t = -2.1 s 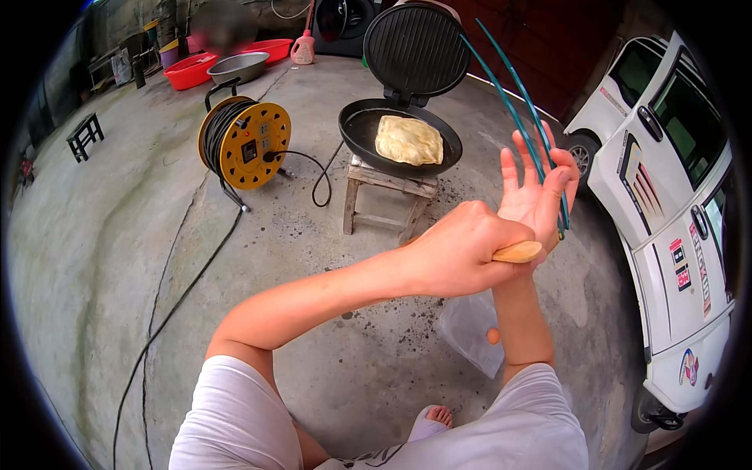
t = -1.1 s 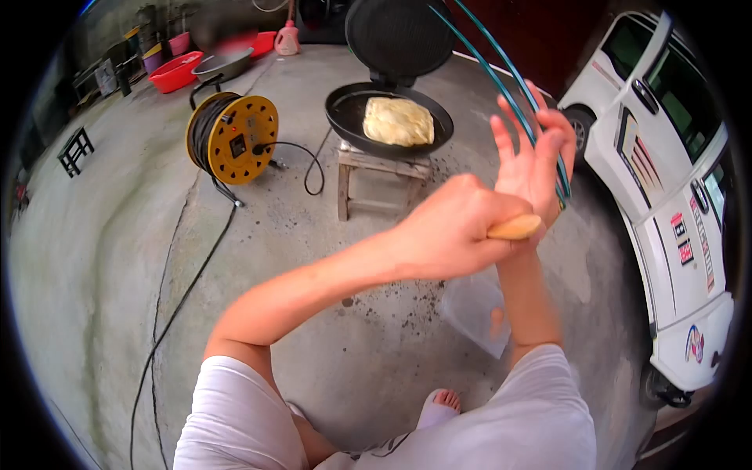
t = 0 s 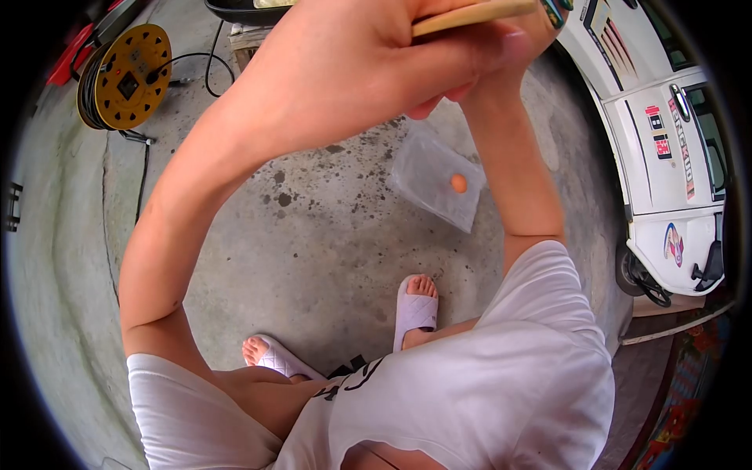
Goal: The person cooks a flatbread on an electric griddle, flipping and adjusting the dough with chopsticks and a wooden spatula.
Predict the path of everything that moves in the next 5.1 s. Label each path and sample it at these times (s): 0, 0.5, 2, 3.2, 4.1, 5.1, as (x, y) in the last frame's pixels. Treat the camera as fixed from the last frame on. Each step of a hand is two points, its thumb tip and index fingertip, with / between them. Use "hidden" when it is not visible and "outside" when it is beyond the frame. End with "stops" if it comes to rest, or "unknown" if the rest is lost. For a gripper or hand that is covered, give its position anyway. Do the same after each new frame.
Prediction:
wooden spatula: (458, 16) (438, 55) (433, 50) (436, 50) (440, 51) (441, 53)
left hand: (507, 52)/(460, 80) (483, 72)/(436, 82) (493, 66)/(418, 82) (493, 68)/(419, 81) (496, 70)/(421, 83) (495, 72)/(425, 85)

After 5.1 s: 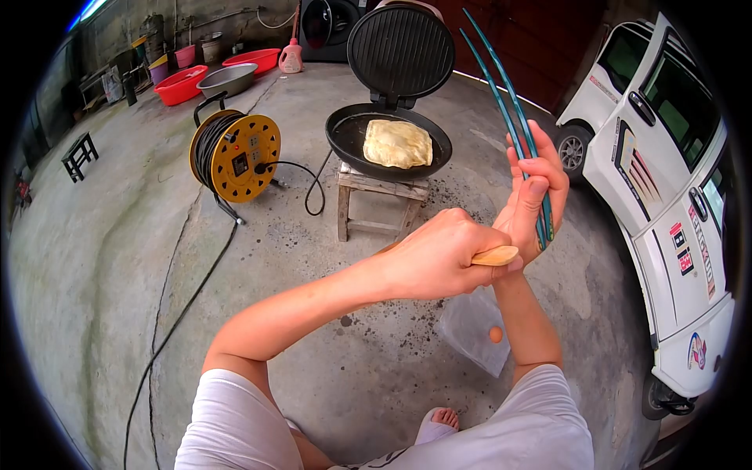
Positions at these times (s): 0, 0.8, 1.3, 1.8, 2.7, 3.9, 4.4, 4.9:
teal chopsticks: (516, 122) (518, 121) hidden hidden hidden (501, 117) (450, 154) (440, 152)
wooden spatula: (489, 257) (490, 259) (491, 258) (490, 258) hidden (494, 255) (501, 289) (498, 290)

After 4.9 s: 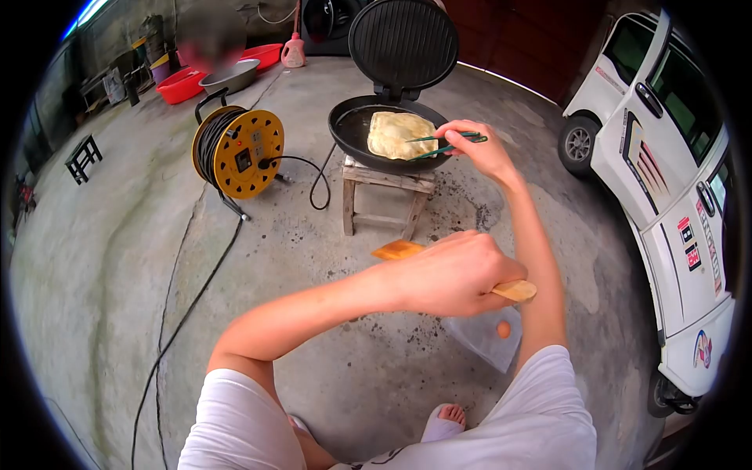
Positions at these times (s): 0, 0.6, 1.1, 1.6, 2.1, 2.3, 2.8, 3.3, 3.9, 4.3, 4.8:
teal chopsticks: (445, 143) (455, 123) (479, 113) (443, 147) (426, 145) (445, 146) (467, 145) (454, 150) (457, 153) (457, 145) (437, 149)
wooden spatula: (508, 289) (513, 295) (513, 294) (514, 294) (513, 298) (509, 295) (521, 320) stops
square flatbread: (402, 136) (400, 120) (412, 102) (396, 134) (395, 130) (393, 132) (399, 134) (393, 131) (403, 135) stops
left hand: (505, 298)/(497, 290) (508, 305)/(500, 293) (505, 302)/(492, 292) (504, 305)/(501, 294) (506, 306)/(503, 295) (499, 305)/(499, 293) (502, 325)/(509, 311) (501, 327)/(511, 313) (507, 325)/(504, 313) (502, 325)/(506, 312) (508, 326)/(516, 312)
right hand: (447, 130)/(439, 135) (479, 119)/(469, 122) (509, 118)/(500, 119) (454, 135)/(449, 144) (432, 137)/(431, 143) (454, 131)/(448, 141) (483, 131)/(475, 139) (468, 135)/(460, 144) (465, 142)/(463, 150) (464, 133)/(460, 142) (444, 140)/(442, 146)

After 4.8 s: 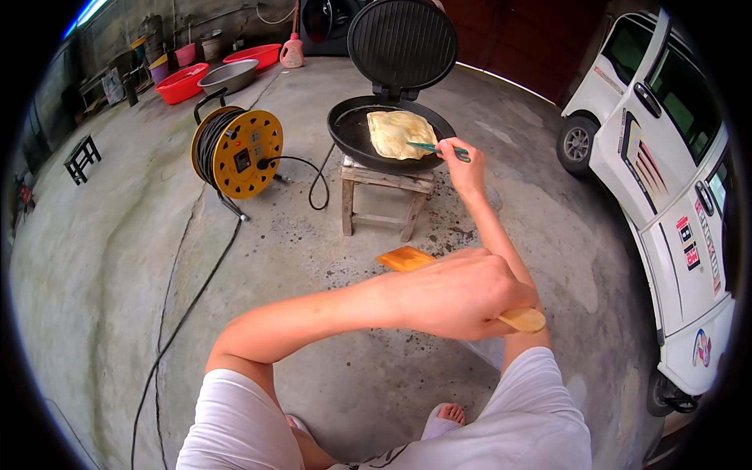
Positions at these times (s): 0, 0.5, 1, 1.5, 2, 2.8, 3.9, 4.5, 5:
teal chopsticks: (436, 149) (404, 134) (452, 140) (458, 148) (432, 147) (481, 116) (468, 120) (461, 226) (460, 240)
wooden spatula: (516, 317) (513, 313) (508, 309) (509, 309) (514, 312) (511, 307) (521, 272) (517, 330) (518, 353)
left hand: (507, 325)/(515, 311) (498, 319)/(510, 307) (500, 317)/(502, 305) (505, 321)/(500, 307) (503, 320)/(508, 307) (512, 316)/(502, 302) (512, 287)/(515, 271) (512, 331)/(531, 322) (522, 356)/(518, 340)
right hand: (442, 140)/(440, 146) (410, 124)/(407, 132) (460, 127)/(455, 134) (472, 130)/(465, 139) (445, 131)/(439, 140) (500, 106)/(488, 115) (479, 110)/(468, 115) (465, 209)/(467, 220) (474, 235)/(471, 232)

